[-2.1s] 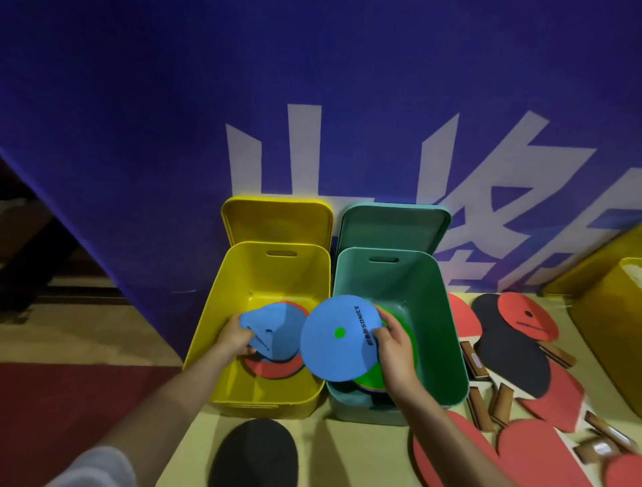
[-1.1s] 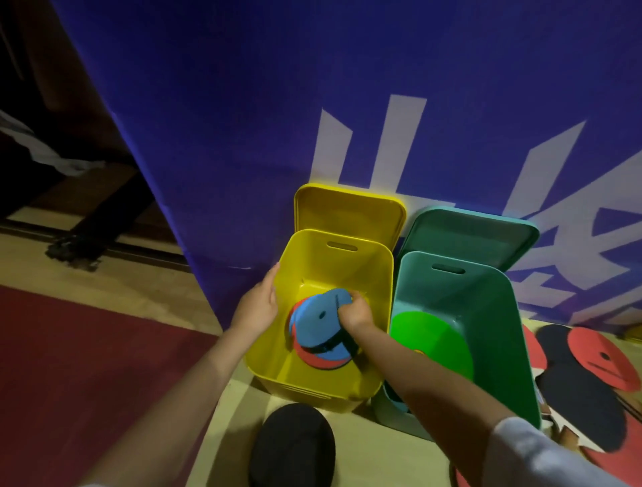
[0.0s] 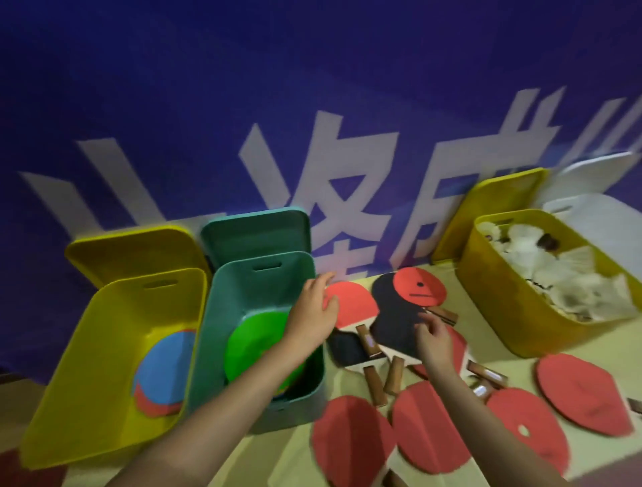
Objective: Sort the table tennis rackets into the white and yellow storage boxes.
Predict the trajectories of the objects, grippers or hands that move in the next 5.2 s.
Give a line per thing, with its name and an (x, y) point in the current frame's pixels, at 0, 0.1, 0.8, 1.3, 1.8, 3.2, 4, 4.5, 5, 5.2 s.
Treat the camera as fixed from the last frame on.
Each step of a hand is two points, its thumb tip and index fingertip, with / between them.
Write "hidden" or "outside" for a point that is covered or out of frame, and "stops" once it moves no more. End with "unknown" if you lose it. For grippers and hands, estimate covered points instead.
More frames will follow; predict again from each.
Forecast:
red flat disc: (419, 286) (419, 286) (420, 284) (441, 285) (367, 274) (166, 382) (166, 382) hidden hidden hidden
red table tennis racket: (352, 308) (352, 308) (350, 307) (368, 293) (277, 298) (144, 333) (481, 320) (523, 357) (521, 379) (524, 380)
black table tennis racket: (399, 329) (399, 329) (399, 329) (399, 329) (399, 329) (399, 329) (399, 329) (407, 331) (415, 328) (424, 327)
left hand: (332, 297)/(333, 275) (355, 298)/(354, 278) (345, 307)/(333, 305) (350, 284)/(339, 270) (241, 284)/(239, 267) (96, 331)/(92, 312) (380, 337)/(380, 327) (401, 347)/(377, 329) (410, 331)/(383, 319) (414, 322)/(396, 306)
right hand: (419, 328)/(415, 318) (436, 329)/(432, 320) (436, 284)/(449, 286) (464, 288)/(468, 278) (398, 274)/(396, 254) (170, 329)/(181, 307) (512, 322)/(519, 307) (547, 352)/(555, 334) (552, 377)/(568, 359) (559, 378)/(575, 360)

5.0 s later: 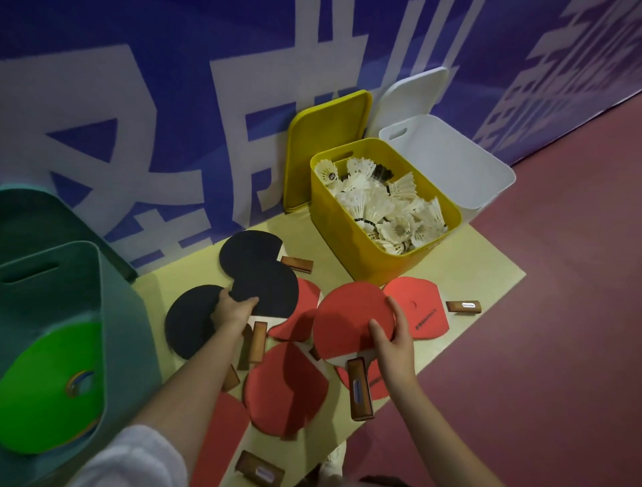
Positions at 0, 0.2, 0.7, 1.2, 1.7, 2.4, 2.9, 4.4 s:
red table tennis racket: (352, 324) (353, 325) (376, 252) (475, 153) (436, 169) (401, 200) (449, 180) hidden
black table tennis racket: (265, 291) (270, 290) (272, 233) (391, 159) (411, 157) (384, 160) (432, 142) (406, 192)
left hand: (257, 298)/(230, 290) (257, 289)/(239, 275) (240, 224)/(222, 209) (360, 155)/(355, 138) (390, 154)/(379, 141) (363, 159)/(357, 146) (418, 140)/(417, 125) (325, 179)/(317, 179)
right hand: (373, 318)/(387, 295) (377, 319)/(391, 297) (408, 252)/(421, 229) (505, 154)/(511, 137) (447, 155)/(444, 141) (417, 193)/(415, 186) (447, 139)/(441, 131) (421, 172)/(418, 166)

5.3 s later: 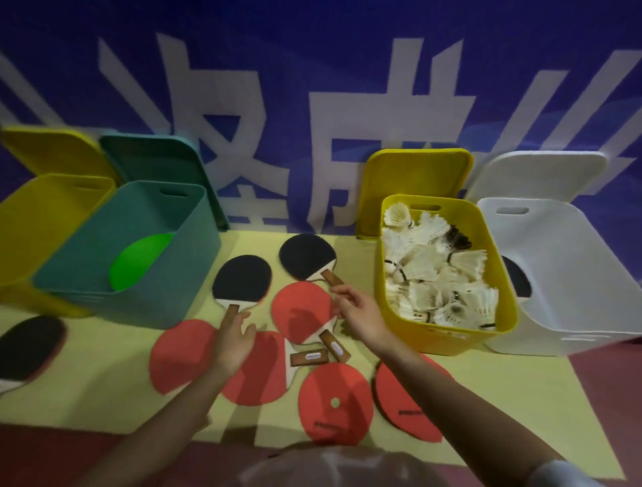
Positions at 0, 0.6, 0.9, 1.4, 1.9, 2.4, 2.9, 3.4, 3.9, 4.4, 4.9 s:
red table tennis racket: (303, 312) (302, 312) (310, 307) (303, 300) (301, 299) (332, 236) (498, 211) (527, 257) (501, 270) (515, 274) hidden
red table tennis racket: (260, 367) (276, 369) (277, 359) (273, 347) (265, 329) (272, 258) (365, 236) (417, 237) (443, 236) (523, 238) (503, 271)
left hand: (250, 327)/(250, 313) (233, 366)/(227, 356) (229, 346)/(230, 333) (237, 308)/(233, 297) (234, 308)/(226, 291) (228, 240)/(227, 230) (341, 216)/(338, 205) (407, 211)/(402, 199) (435, 203)/(438, 191) (483, 193)/(482, 183) (391, 234)/(379, 234)
right hand: (341, 302)/(332, 296) (317, 320)/(329, 312) (329, 309)/(351, 302) (320, 303)/(329, 275) (321, 294)/(324, 268) (354, 241)/(366, 217) (520, 228)/(543, 207) (546, 267)/(548, 253) (517, 276)/(530, 280) (570, 236)/(577, 222) (536, 271)/(538, 257)

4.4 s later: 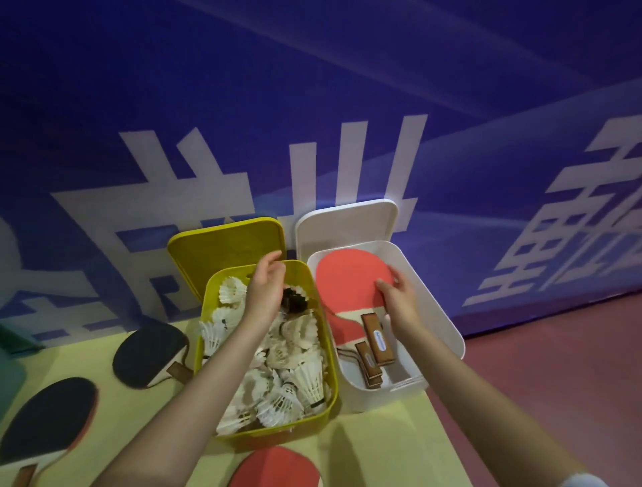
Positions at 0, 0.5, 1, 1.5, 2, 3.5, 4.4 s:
red table tennis racket: (354, 285) (357, 316) (349, 320) (353, 326) stops
red flat disc: (275, 470) (275, 470) (275, 470) (275, 470) (275, 470) outside outside
left hand: (280, 262)/(282, 251) (205, 323)/(207, 319) (201, 330)/(213, 335) (185, 354)/(188, 336) outside outside outside/(199, 474)
right hand: (379, 281)/(384, 265) (377, 312)/(379, 297) (365, 311)/(377, 305) (298, 345)/(290, 326) outside/(303, 448) outside outside/(259, 477)

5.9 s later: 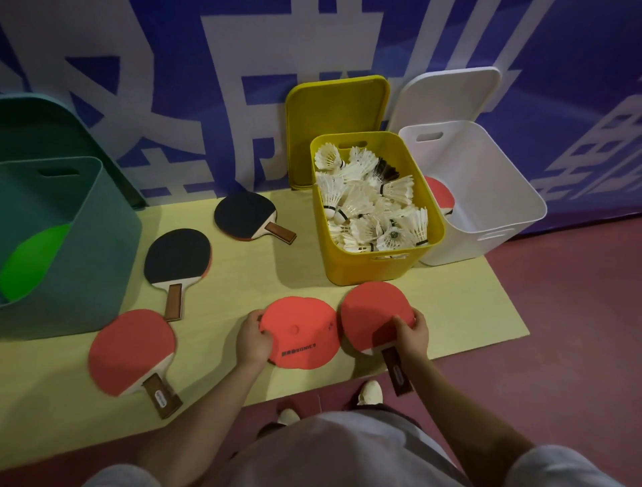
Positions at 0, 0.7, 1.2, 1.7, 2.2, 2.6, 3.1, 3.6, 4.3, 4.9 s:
red flat disc: (319, 336) (315, 353) (301, 323) (356, 241) (414, 210) (389, 202) (379, 214) (279, 223) outside outside
red flat disc: (295, 330) (312, 334) (299, 289) (353, 203) (411, 177) (378, 173) (364, 183) (261, 185) outside outside
red table tennis racket: (377, 319) (376, 323) (396, 315) (460, 291) (512, 206) (442, 182) (440, 183) (440, 183) hidden hidden
left hand: (263, 335)/(267, 316) (292, 327)/(286, 306) (271, 287)/(269, 259) (320, 195)/(317, 169) (381, 171)/(376, 146) (349, 173)/(338, 153) (335, 189)/(320, 170) (226, 197)/(205, 172) outside outside
right hand: (397, 317)/(405, 309) (398, 322)/(406, 312) (419, 324)/(429, 316) (489, 307)/(503, 300) (546, 216)/(564, 205) (462, 177)/(465, 168) (456, 151)/(463, 136) (314, 179)/(309, 165) (8, 237)/(15, 204) outside

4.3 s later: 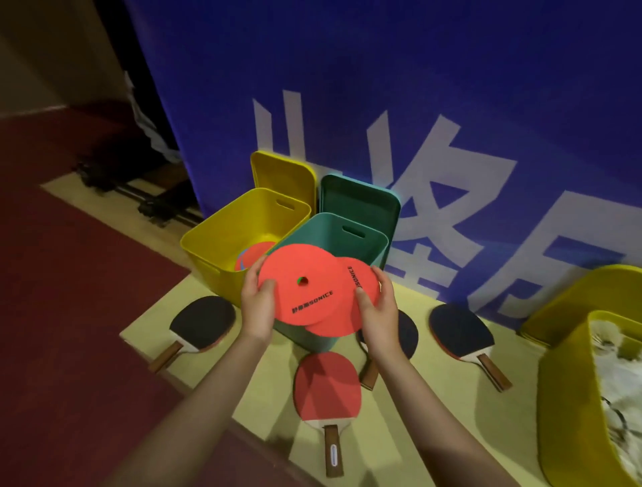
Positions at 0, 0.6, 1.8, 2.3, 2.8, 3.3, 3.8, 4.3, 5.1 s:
red flat disc: (346, 297) (308, 241) (248, 231) (258, 250) (260, 254) (260, 254) (260, 254) (260, 254) hidden
red flat disc: (302, 282) (231, 220) (243, 255) (243, 255) hidden hidden hidden hidden hidden
black table tennis racket: (202, 324) (202, 324) (202, 324) (202, 324) (202, 324) (208, 328) (206, 340) (276, 380) (490, 387)
red table tennis racket: (327, 392) (327, 392) (327, 392) (327, 392) (327, 392) (327, 392) (324, 393) (333, 405) (597, 471)
left hand: (271, 281)/(267, 256) (222, 214)/(225, 203) (221, 211)/(228, 202) (220, 215)/(229, 204) (194, 241)/(203, 244) (209, 318)/(198, 303) (207, 331)/(189, 317) (265, 359)/(263, 335) (474, 350)/(475, 321)
right hand: (361, 285)/(372, 266) (335, 241)/(352, 232) (262, 224)/(275, 214) (265, 251)/(289, 249) (272, 231)/(269, 222) (308, 323)/(303, 317) (319, 392)/(361, 399) (350, 409)/(363, 404) outside

